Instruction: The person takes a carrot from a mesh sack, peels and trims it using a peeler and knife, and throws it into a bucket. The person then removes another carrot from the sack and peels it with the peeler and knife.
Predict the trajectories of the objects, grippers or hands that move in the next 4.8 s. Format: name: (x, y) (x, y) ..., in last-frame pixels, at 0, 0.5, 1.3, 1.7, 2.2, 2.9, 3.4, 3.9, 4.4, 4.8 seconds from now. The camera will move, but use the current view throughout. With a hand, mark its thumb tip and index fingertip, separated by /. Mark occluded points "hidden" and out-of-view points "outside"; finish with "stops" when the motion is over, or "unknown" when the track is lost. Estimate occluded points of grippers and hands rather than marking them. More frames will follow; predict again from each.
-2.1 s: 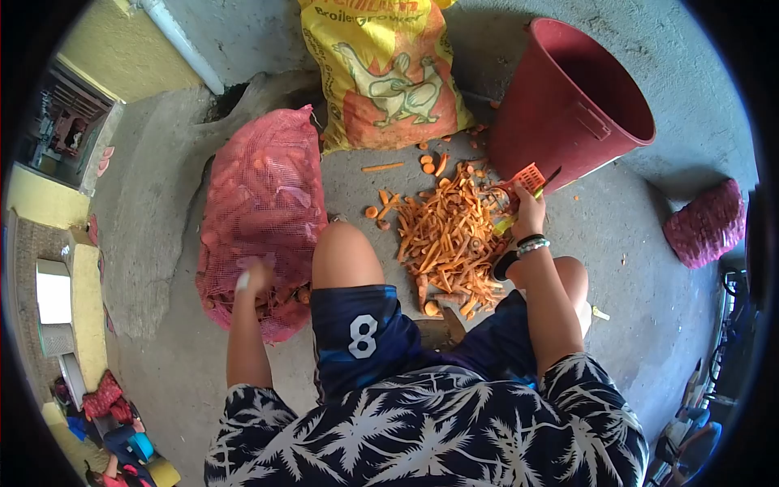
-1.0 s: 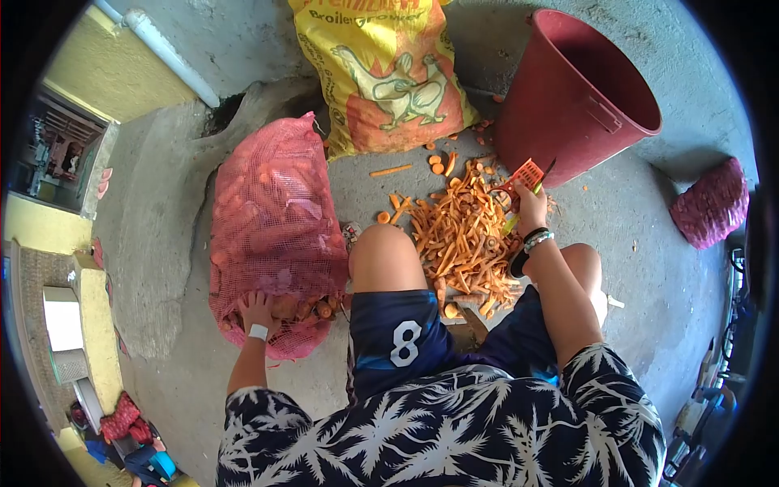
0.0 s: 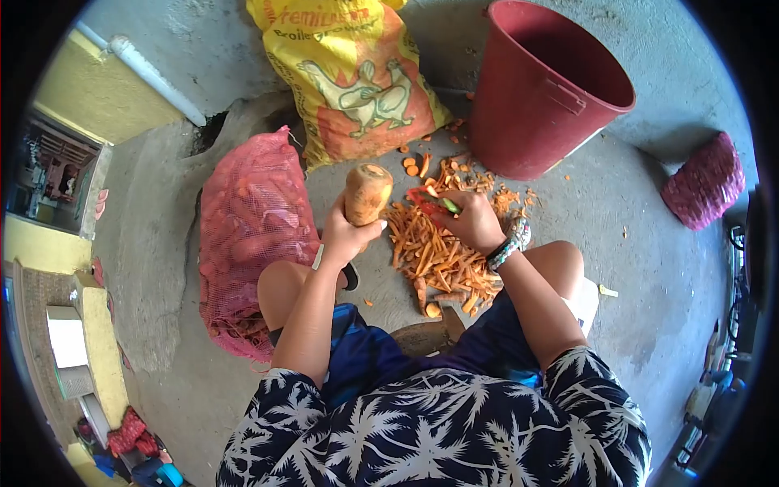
large carrot: (366, 195) (398, 212) (414, 234) (402, 239) (391, 215) (394, 192) (400, 190) (398, 190) (395, 196) (387, 183)
orange plastic peeler: (426, 202) (434, 206) hidden hidden hidden (413, 225) (417, 216) (408, 225) (401, 236) (439, 196)
green-handled knife: (446, 203) (444, 216) (445, 216) (431, 216) (436, 219) (443, 224) (446, 218) (443, 216) (433, 226) (460, 206)
left hand: (382, 219)/(367, 193) (402, 245)/(399, 222) (415, 272)/(419, 252) (404, 263)/(415, 254) (375, 208)/(404, 202) (384, 198)/(365, 177) (395, 204)/(368, 176) (384, 202)/(368, 174) (397, 215)/(370, 178) (363, 194)/(360, 175)
right hand: (436, 212)/(439, 202) (439, 223)/(447, 218) (434, 225)/(438, 222) (425, 228)/(429, 224) (470, 254)/(474, 250) (415, 235)/(418, 234) (415, 220)/(417, 215) (411, 230)/(411, 223) (411, 234)/(410, 229) (438, 205)/(436, 206)

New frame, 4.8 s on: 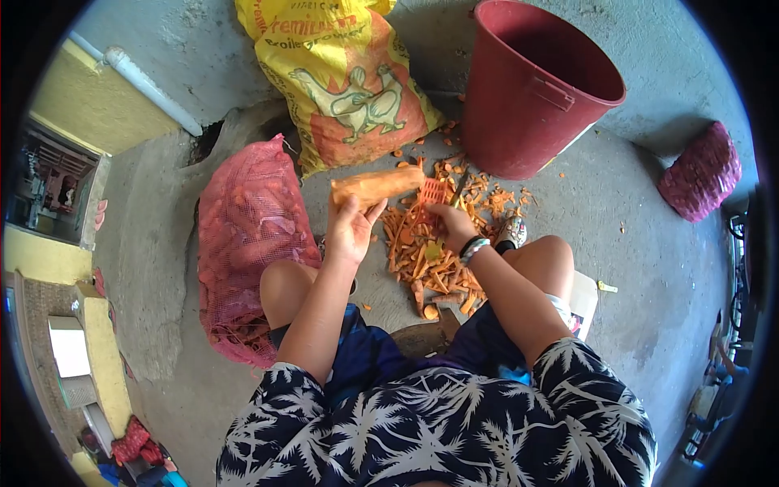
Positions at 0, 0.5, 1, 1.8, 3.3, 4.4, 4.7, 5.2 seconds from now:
large carrot: (376, 186) (397, 216) (378, 187) (401, 216) (406, 217) (380, 192) stops
orange plastic peeler: (430, 197) (424, 192) (437, 171) (468, 128) (454, 134) (434, 180) (426, 176) (438, 166)
green-handled knife: (452, 207) (446, 188) (456, 187) (483, 147) (474, 150) (454, 196) (447, 187) (457, 184)
left hand: (352, 198)/(349, 179) (383, 199)/(406, 208) (359, 178)/(380, 178) (383, 194)/(412, 207) (389, 198)/(414, 207) (367, 181)/(390, 185) stops
right hand: (429, 206)/(428, 208) (421, 196)/(416, 185) (439, 172)/(433, 177) (459, 134)/(466, 134) (445, 142)/(452, 134) (424, 189)/(426, 184) (420, 183)/(422, 176) (430, 175)/(432, 173)

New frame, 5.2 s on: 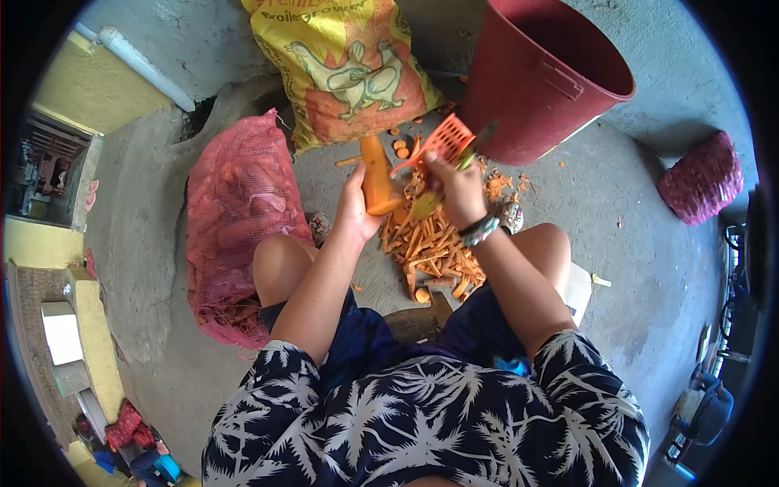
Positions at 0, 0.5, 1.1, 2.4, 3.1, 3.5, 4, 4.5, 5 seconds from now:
large carrot: (377, 175) (399, 188) (408, 196) (405, 188) (404, 188) (398, 182) (402, 189) (408, 194) (409, 192)
orange plastic peeler: (439, 145) (479, 122) (455, 113) (446, 129) (479, 106) (443, 141) (455, 129) (452, 140) (469, 130)
green-handled knife: (459, 166) (491, 141) (473, 135) (462, 149) (494, 129) (464, 162) (472, 153) (476, 157) (488, 152)
left hand: (358, 161)/(385, 162) (380, 169)/(404, 176) (389, 171)/(414, 180) (380, 168)/(402, 173) (381, 171)/(409, 178) (366, 167)/(407, 175) (400, 189)/(410, 186) (394, 207)/(423, 200) (423, 230)/(415, 189)
right hand: (430, 154)/(432, 153) (472, 122)/(475, 125) (447, 122)/(452, 117) (435, 136)/(441, 127) (471, 108)/(477, 108) (432, 155)/(436, 144) (445, 140)/(449, 134) (447, 144)/(451, 143) (458, 139)/(464, 138)

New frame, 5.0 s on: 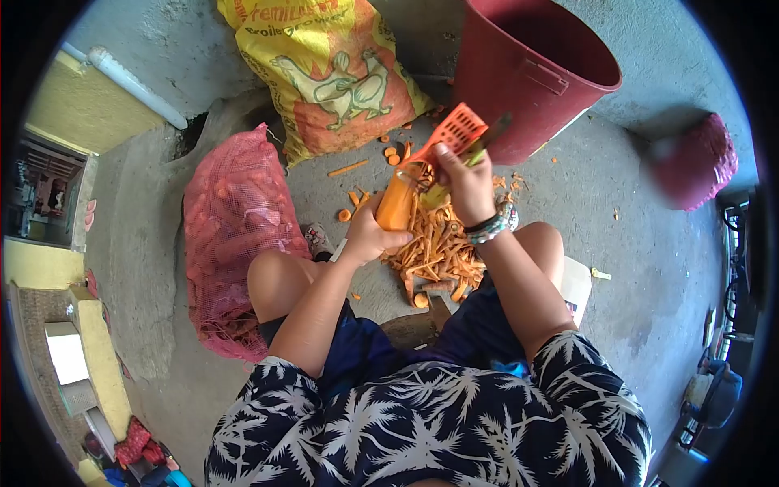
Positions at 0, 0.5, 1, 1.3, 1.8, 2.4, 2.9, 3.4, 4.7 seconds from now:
large carrot: (397, 201) (400, 200) (381, 193) (358, 176) (381, 177) (396, 215) (392, 200) (396, 208) (387, 209)
orange plastic peeler: (450, 135) (493, 122) (470, 142) (457, 152) (437, 153) (415, 159) (461, 129) (486, 124) (442, 131)
green-handled knife: (471, 156) (505, 143) (479, 162) (466, 174) (447, 164) (438, 171) (471, 157) (488, 147) (460, 149)
left hand: (412, 237)/(402, 197) (406, 235)/(388, 195) (402, 213)/(391, 191) (340, 172)/(359, 162) (305, 191)/(365, 153) (417, 225)/(405, 196) (408, 221)/(385, 176) (410, 234)/(402, 195) (407, 222)/(400, 207)
right hand: (440, 145)/(447, 143) (487, 120)/(492, 123) (466, 143)/(468, 145) (453, 155)/(453, 160) (439, 152)/(419, 150) (405, 173)/(412, 150) (449, 137)/(456, 135) (468, 124)/(476, 124) (432, 145)/(434, 139)

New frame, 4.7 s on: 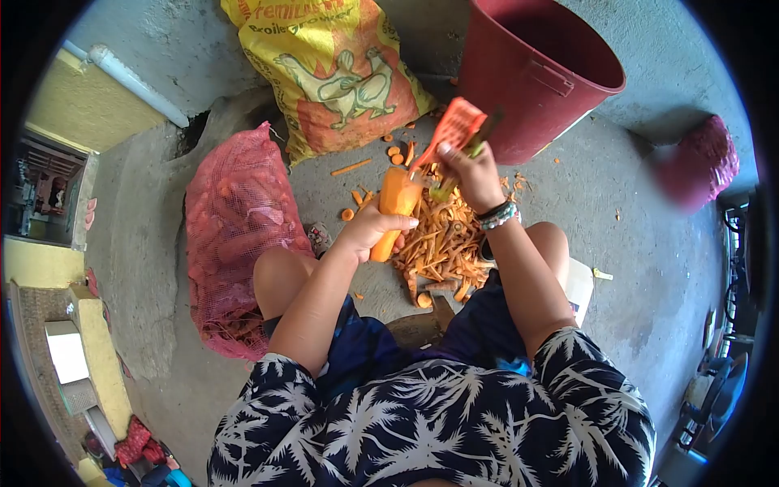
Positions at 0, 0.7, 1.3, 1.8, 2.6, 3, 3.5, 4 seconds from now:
large carrot: (394, 209) (410, 230) (409, 221) (423, 239) (409, 226) (368, 198) (355, 204) (362, 188)
orange plastic peeler: (450, 131) (424, 160) (421, 152) (467, 121) (465, 127) (466, 136) (434, 158) (437, 159)
green-handled knife: (469, 150) (450, 159) (448, 153) (481, 141) (479, 148) (475, 161) (451, 178) (453, 177)
left hand: (415, 222)/(407, 207) (419, 251)/(421, 219) (419, 247)/(422, 214) (428, 274)/(421, 233) (406, 224)/(400, 200) (338, 171)/(387, 179) (329, 172)/(378, 169) (322, 162)/(379, 163)
right hand: (441, 146)/(443, 140) (423, 173)/(420, 156) (419, 163)/(419, 152) (462, 123)/(464, 124) (456, 134)/(461, 132) (460, 140)/(461, 138) (431, 164)/(430, 160) (435, 168)/(434, 163)

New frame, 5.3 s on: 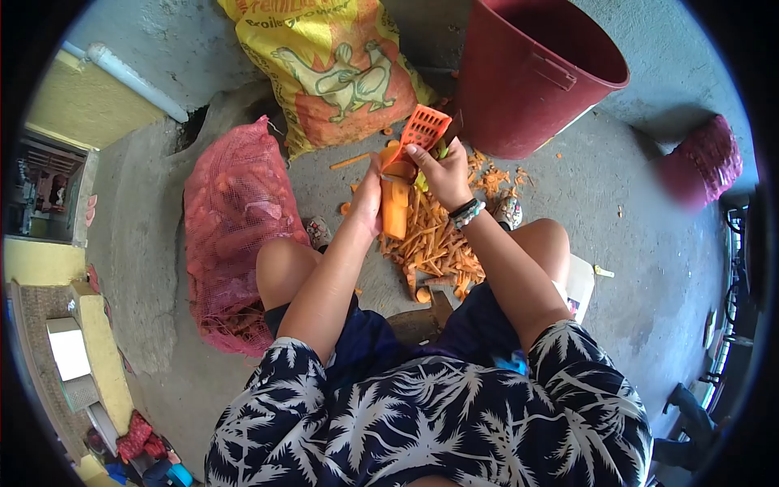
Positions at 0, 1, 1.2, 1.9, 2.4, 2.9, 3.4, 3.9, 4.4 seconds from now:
large carrot: (396, 195) (381, 159) (422, 177) (407, 182) (403, 198) (562, 50) hidden hidden hidden
orange plastic peeler: (417, 135) (468, 145) (469, 131) (459, 127) (502, 172) (495, 178) (479, 187) stops
green-handled knife: (438, 151) (473, 173) (470, 159) (475, 151) (508, 187) (499, 193) (489, 198) (486, 212) (482, 209)
red mesh sack of carrots: (241, 224) (241, 224) (241, 224) (241, 224) (241, 224) (241, 224) (233, 245) (241, 241) (232, 236)
left hand: (370, 152)/(403, 156) (354, 169)/(364, 158) (425, 223)/(414, 193) (419, 223)/(411, 195) (412, 210)/(400, 199) (257, 179)/(257, 159) (252, 296)/(257, 291) (239, 281)/(240, 275) (215, 267)/(219, 260)
right hand: (410, 146)/(416, 134) (452, 154)/(455, 149) (453, 139)/(461, 130) (445, 136)/(457, 127) (492, 171)/(502, 170) (481, 185)/(490, 180) (471, 192)/(482, 189) stops

